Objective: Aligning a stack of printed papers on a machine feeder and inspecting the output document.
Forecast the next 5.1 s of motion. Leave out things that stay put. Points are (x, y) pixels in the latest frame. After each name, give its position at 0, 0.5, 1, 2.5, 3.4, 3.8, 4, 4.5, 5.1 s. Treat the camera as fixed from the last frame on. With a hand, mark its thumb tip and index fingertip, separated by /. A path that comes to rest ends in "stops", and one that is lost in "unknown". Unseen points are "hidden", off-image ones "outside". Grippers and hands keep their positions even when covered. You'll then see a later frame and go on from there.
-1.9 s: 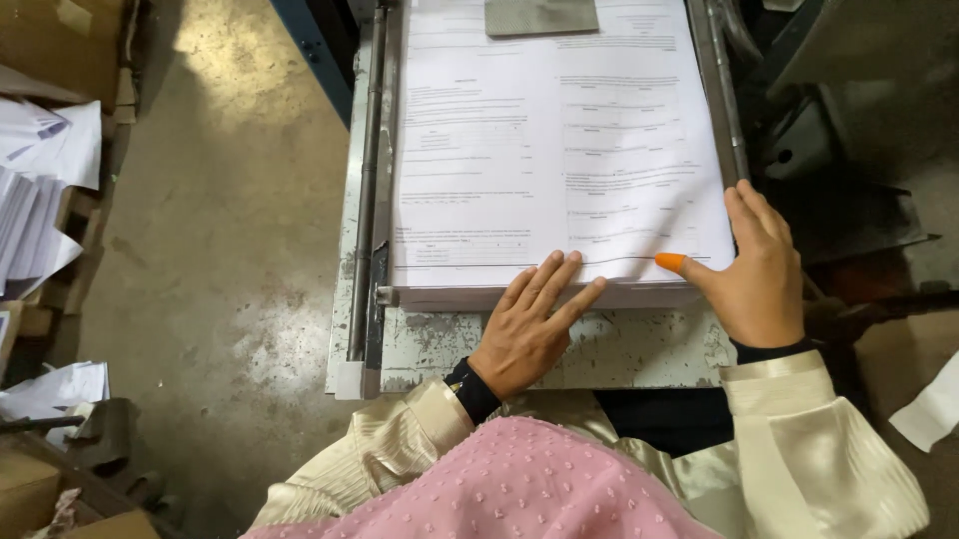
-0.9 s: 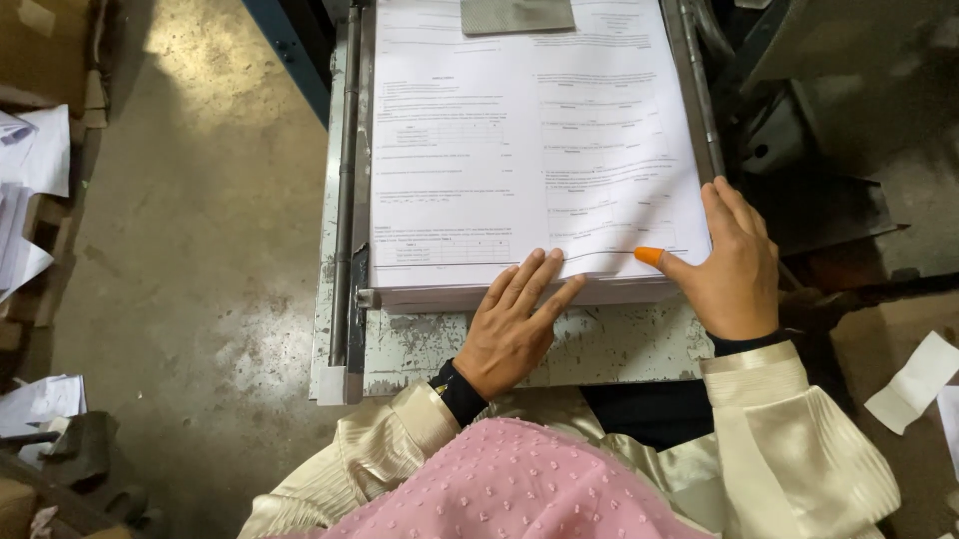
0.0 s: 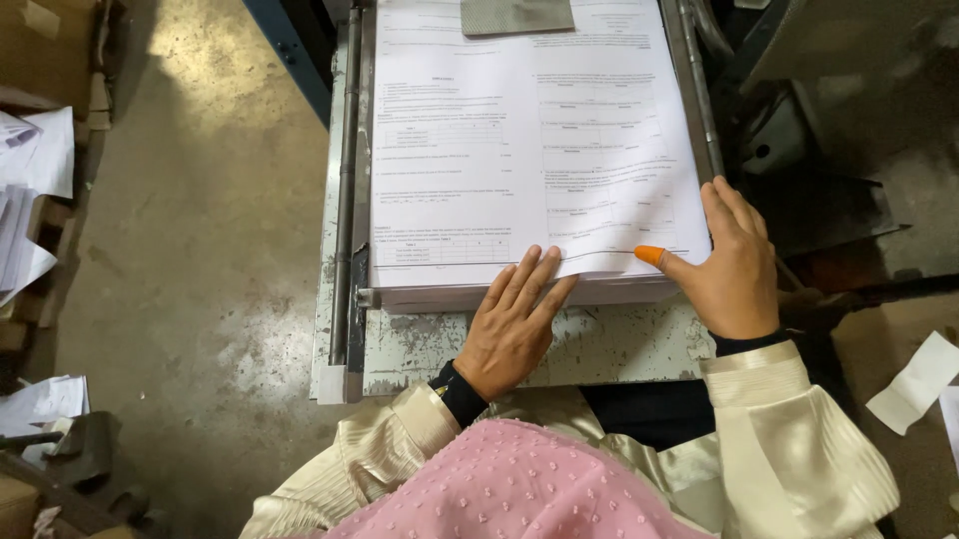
left hand: (532, 313)/(576, 274) (531, 315)/(584, 279) (532, 312)/(576, 271) (543, 312)/(574, 273) (549, 315)/(585, 279) stops

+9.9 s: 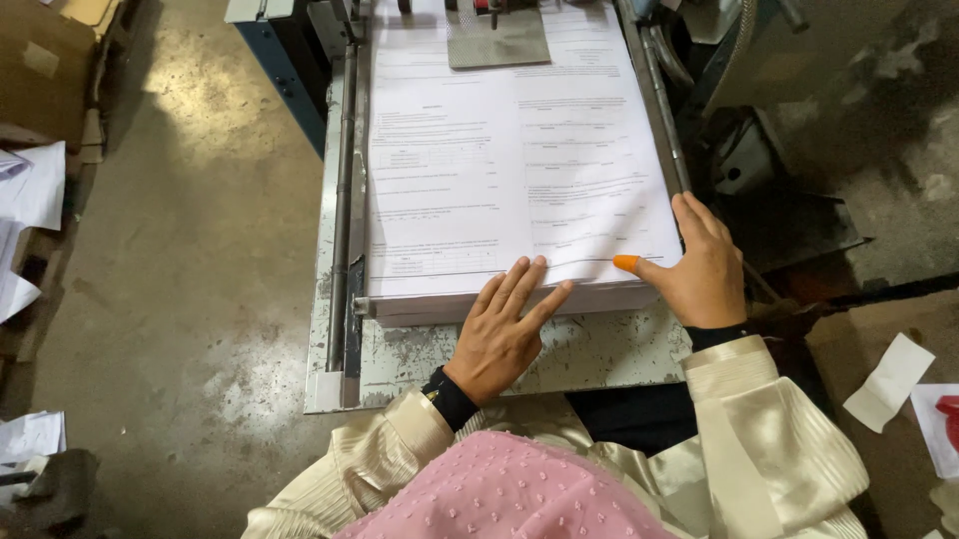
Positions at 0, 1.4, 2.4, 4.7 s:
stack of printed paper sheets: (515, 153) (517, 155) (515, 154) (487, 186)
left hand: (531, 323)/(565, 280) (534, 323)/(567, 281) (532, 322)/(569, 284) (520, 324)/(556, 298)

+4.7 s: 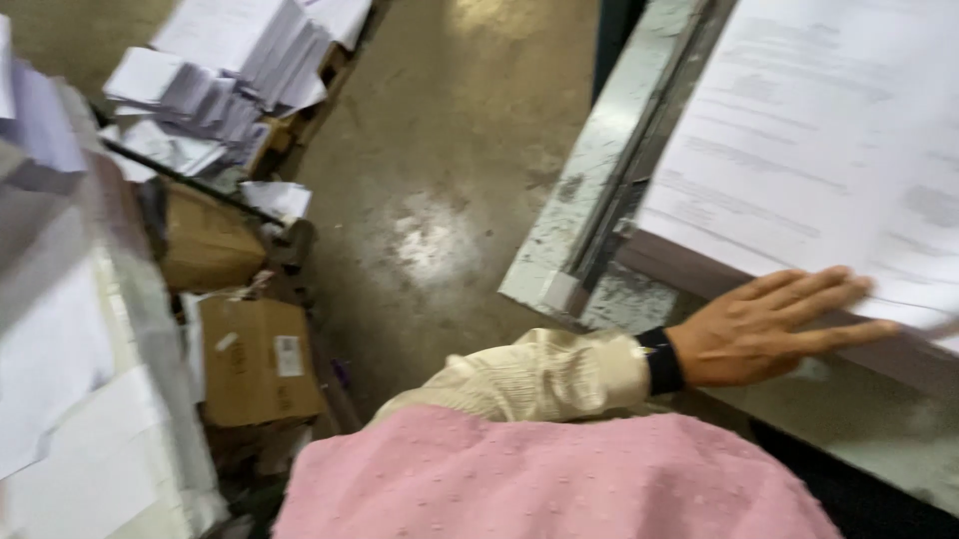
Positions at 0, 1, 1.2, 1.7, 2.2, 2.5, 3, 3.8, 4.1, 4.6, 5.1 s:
stack of printed paper sheets: (854, 157) (929, 136) (934, 133) (938, 135) (938, 137) (948, 146) stops
left hand: (779, 330)/(864, 329) (804, 342)/(899, 325) (807, 341)/(902, 317) (810, 344)/(906, 325) (813, 348)/(917, 332) (820, 349)/(917, 328) (824, 355)/(916, 336) (819, 351)/(914, 332) (813, 351)/(913, 335) (819, 350)/(918, 332) (821, 350)/(914, 329)

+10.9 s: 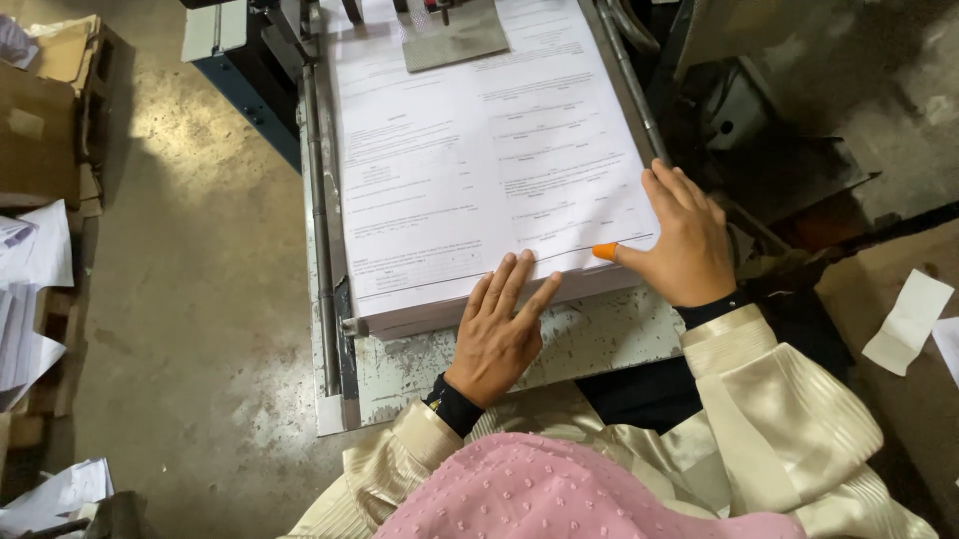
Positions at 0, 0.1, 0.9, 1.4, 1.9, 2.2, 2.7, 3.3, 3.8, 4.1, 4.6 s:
stack of printed paper sheets: (485, 156) (484, 155) (456, 154) (462, 150) (467, 154) (472, 158) (486, 153) stops
left hand: (532, 318)/(555, 273) (533, 319)/(557, 274) (526, 323)/(532, 282) (534, 325)/(539, 281) (519, 326)/(521, 284) (532, 329)/(553, 288) (535, 318)/(551, 270) stops

